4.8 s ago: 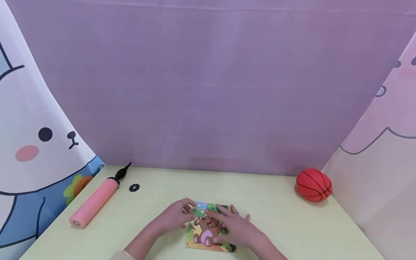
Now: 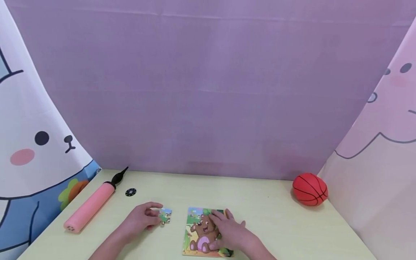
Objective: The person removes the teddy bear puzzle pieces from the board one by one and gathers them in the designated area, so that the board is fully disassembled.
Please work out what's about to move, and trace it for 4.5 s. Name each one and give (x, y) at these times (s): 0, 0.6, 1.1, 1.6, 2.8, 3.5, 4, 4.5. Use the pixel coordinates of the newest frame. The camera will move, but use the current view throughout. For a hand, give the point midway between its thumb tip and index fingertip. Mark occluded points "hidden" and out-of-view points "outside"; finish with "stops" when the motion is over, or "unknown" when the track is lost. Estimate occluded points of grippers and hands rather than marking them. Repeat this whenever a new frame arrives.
green and blue corner puzzle piece: (164, 215) (149, 217) (139, 216) (132, 216) stops
left hand: (161, 214) (144, 216) (134, 215) (127, 214) (127, 209) (164, 211) (183, 212) (196, 215)

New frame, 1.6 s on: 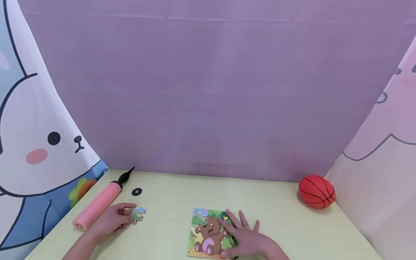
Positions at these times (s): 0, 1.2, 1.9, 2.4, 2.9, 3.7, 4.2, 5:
left hand: (133, 213) (133, 208) (169, 211) (188, 212) (201, 216) (205, 222) (206, 223) (205, 219)

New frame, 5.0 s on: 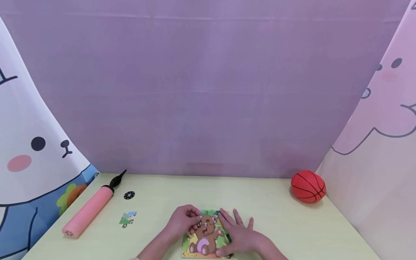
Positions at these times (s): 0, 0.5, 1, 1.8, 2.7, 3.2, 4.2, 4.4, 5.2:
brown and green bear-head puzzle piece: (207, 217) (201, 217) (178, 217) (156, 218) (147, 218) stops
left hand: (200, 220) (193, 216) (169, 215) (147, 217) (137, 216) (136, 215) (147, 214) (154, 215) (190, 219)

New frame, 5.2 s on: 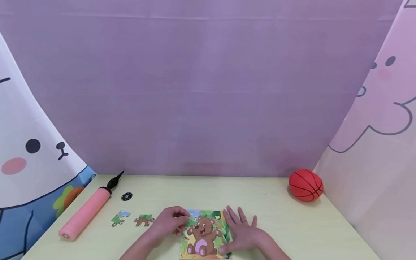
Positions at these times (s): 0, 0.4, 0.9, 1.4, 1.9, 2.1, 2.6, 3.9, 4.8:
dark green and orange corner puzzle piece: (218, 217) (218, 217) (218, 217) (218, 217) (218, 217) (218, 218) (218, 217) (217, 218) (199, 213)
left hand: (188, 219) (201, 220) (212, 221) (212, 220) (212, 221) (212, 221) (211, 220) (212, 216) (194, 210)

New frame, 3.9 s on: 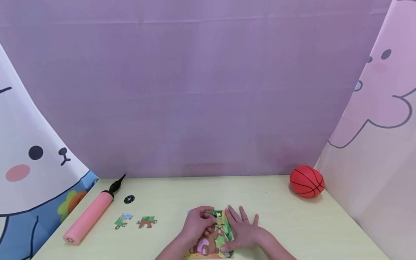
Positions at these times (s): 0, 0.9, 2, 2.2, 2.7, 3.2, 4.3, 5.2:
dark green and orange corner puzzle piece: (218, 217) (201, 213) (171, 216) (170, 217) (167, 217) stops
left hand: (214, 215) (196, 210) (165, 213) (164, 214) (162, 215) (160, 214) (192, 229) (192, 231)

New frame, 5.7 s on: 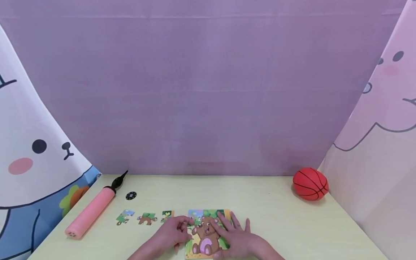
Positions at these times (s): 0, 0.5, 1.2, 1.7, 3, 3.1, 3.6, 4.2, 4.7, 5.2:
brown and yellow bear-paw puzzle piece: (196, 230) (197, 228) (197, 228) (188, 225) (141, 228) (138, 229) (122, 234) (116, 234) stops
left hand: (193, 232) (192, 228) (191, 226) (180, 220) (135, 223) (131, 224) (117, 227) (111, 229) stops

